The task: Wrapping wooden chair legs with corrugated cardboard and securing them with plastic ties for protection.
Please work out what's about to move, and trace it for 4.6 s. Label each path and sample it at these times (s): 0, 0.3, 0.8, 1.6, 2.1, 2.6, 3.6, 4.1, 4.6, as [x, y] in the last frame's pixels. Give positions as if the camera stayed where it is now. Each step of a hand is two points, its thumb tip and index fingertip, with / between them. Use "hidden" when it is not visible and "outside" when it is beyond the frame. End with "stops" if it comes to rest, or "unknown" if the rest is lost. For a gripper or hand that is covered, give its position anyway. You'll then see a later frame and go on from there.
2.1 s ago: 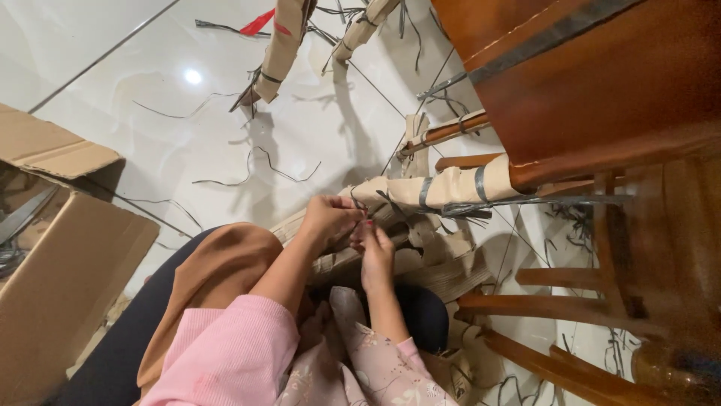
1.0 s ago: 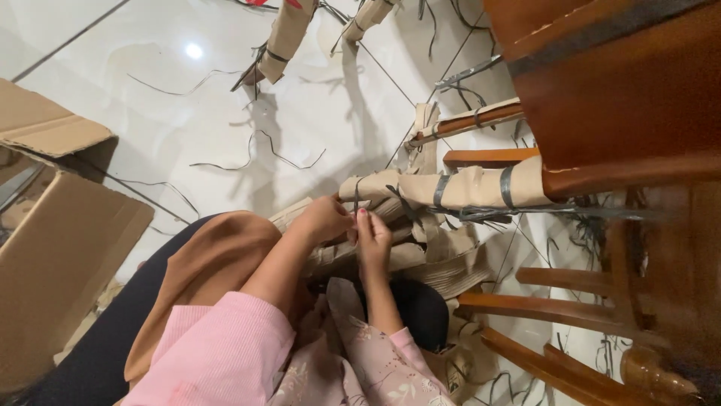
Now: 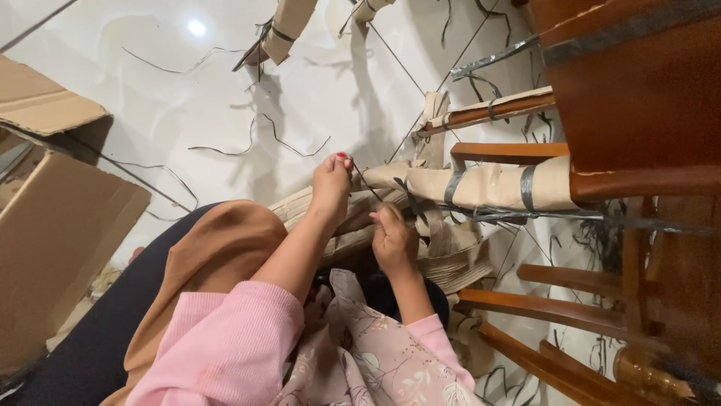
left hand: [337, 155]/[355, 162] [335, 151]/[350, 159] [367, 174]/[357, 172] [371, 189]/[363, 184] [361, 190]/[359, 187] stops
right hand: [370, 213]/[374, 223] [372, 195]/[375, 200] [376, 203]/[381, 215] [374, 203]/[363, 222] [373, 190]/[368, 197] [366, 189]/[366, 189] [383, 199]/[383, 201] [367, 192]/[370, 197] [365, 194]/[368, 198]

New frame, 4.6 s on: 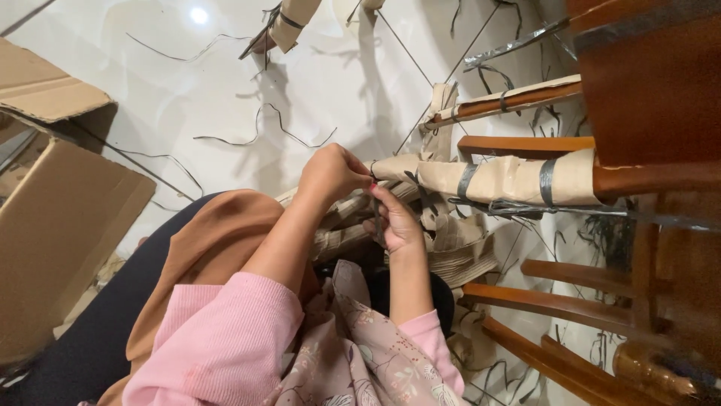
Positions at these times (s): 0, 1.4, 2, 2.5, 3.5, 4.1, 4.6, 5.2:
black plastic tie: [374, 184] [365, 172] [373, 181] [376, 180] [371, 184] [376, 172] hidden hidden
left hand: [369, 183]/[365, 181] [362, 186]/[356, 184] [363, 181]/[366, 179] [359, 187]/[365, 182] [366, 172]/[365, 162] [372, 182]/[386, 164] [410, 193]/[403, 165] [398, 186]/[405, 155]
right hand: [372, 186]/[373, 190] [372, 182]/[377, 181] [374, 185]/[390, 185] [372, 186]/[384, 185] [373, 213]/[365, 220] [471, 225]/[474, 219] [460, 200]/[457, 200] [457, 200]/[438, 212]

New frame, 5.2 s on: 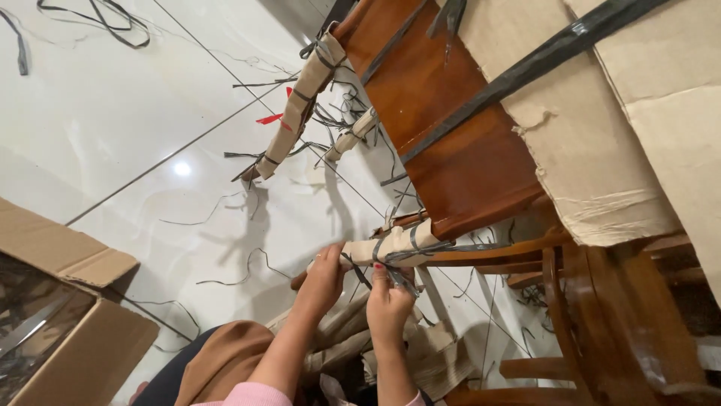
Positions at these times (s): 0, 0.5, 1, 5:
right hand: [378, 269]/[370, 281] [382, 262]/[382, 259] [393, 255]/[387, 256] unknown

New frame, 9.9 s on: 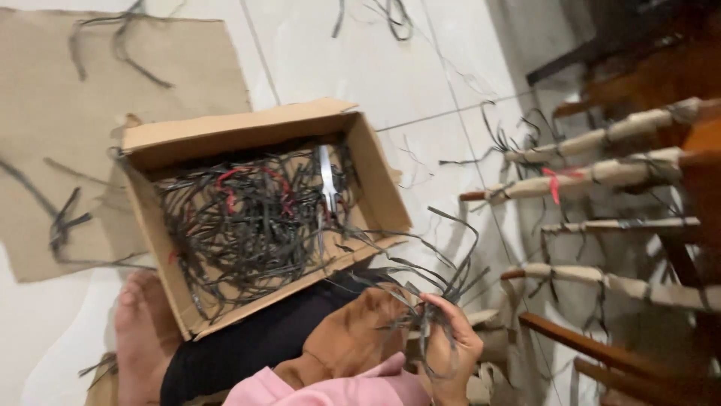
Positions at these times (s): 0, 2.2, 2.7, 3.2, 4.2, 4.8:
bunch of black plastic ties: [430, 304] outside outside outside outside outside
left hand: [415, 355]/[433, 333] [470, 363]/[473, 344] outside outside/[478, 399] outside outside
right hand: [431, 323]/[429, 299] outside outside outside outside outside

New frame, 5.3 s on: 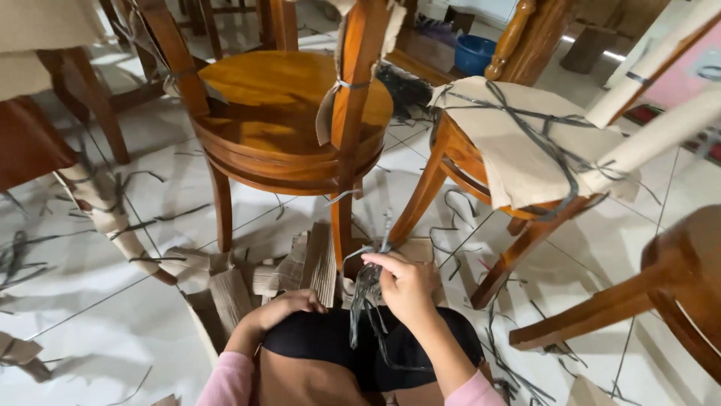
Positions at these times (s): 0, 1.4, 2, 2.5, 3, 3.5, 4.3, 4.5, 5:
bunch of black plastic ties: [367, 284] [324, 253] [309, 199] stops
corrugated cardboard piece: [321, 262] [305, 227] [318, 200] [360, 185] [373, 174] [330, 185] [327, 195] [315, 197] [318, 206]
left hand: [307, 305]/[316, 311] [321, 262]/[315, 258] [360, 254]/[346, 225] [338, 245]/[337, 229] [356, 285]/[351, 262] [358, 293]/[361, 276] [320, 232]/[324, 229] [304, 214]/[315, 209] [320, 204]/[315, 208]
right hand: [388, 268]/[367, 254] [345, 291]/[339, 282] [329, 237]/[355, 199] [379, 215]/[383, 206] [383, 195]/[389, 182] [340, 208]/[341, 206] [340, 215]/[358, 223] [339, 222]/[360, 227] [337, 216]/[357, 204]

